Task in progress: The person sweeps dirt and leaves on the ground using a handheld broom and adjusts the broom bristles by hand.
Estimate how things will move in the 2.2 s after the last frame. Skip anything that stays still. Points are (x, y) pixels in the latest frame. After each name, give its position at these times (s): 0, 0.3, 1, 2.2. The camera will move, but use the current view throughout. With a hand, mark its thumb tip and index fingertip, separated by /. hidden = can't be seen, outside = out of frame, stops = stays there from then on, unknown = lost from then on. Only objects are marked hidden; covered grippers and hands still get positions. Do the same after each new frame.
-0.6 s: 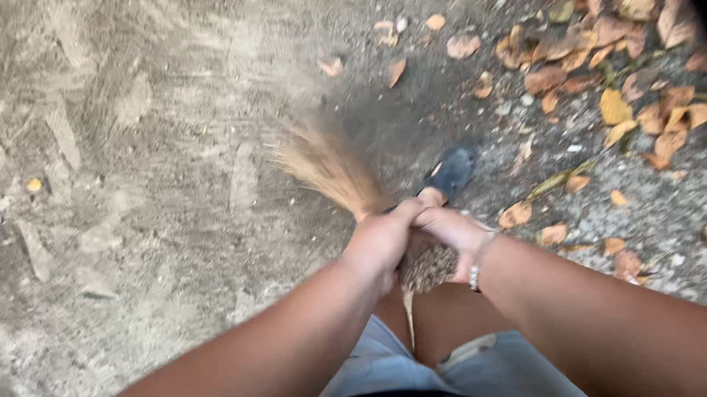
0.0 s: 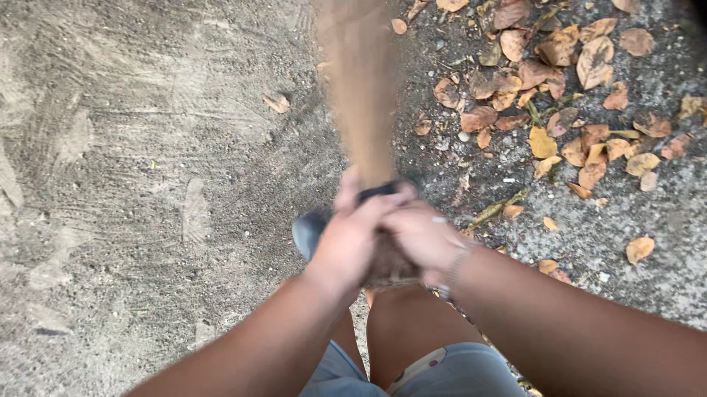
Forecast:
brown stick broom: (370, 138) (330, 139) (288, 100) outside
left hand: (392, 201)/(386, 172) (380, 164)/(385, 171) (331, 132)/(319, 152) outside
right hand: (374, 216)/(364, 207) (362, 185)/(349, 192) (320, 166)/(307, 174) outside

